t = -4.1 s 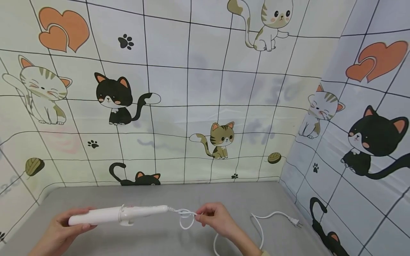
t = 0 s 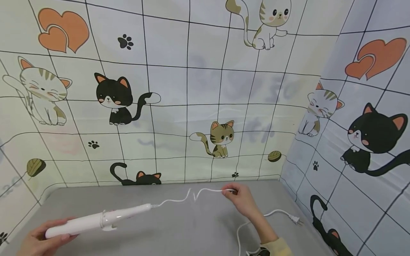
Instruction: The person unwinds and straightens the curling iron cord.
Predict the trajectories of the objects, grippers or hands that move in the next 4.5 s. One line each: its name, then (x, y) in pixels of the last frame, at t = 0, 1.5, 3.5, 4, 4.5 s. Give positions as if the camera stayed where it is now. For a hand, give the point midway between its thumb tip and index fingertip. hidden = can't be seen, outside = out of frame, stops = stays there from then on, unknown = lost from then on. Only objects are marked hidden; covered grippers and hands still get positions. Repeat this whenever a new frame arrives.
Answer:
white curling iron: (100, 220) (77, 217) (83, 206) stops
white curling iron power cord: (224, 191) (217, 190) (215, 199) (217, 203) (218, 203)
left hand: (71, 225) (47, 222) (55, 214) (51, 211) (59, 203)
right hand: (225, 192) (218, 190) (213, 196) (230, 197) (255, 208)

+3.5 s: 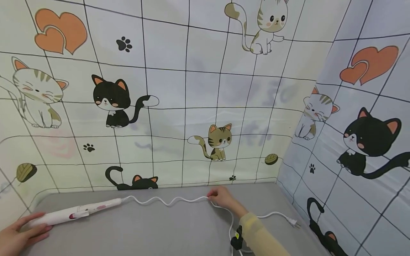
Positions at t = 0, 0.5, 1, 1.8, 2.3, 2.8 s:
left hand: (45, 221) (41, 219) (50, 210) (88, 212) (82, 216) (78, 219)
right hand: (211, 199) (228, 200) (253, 211) (256, 217) (269, 214) (274, 214)

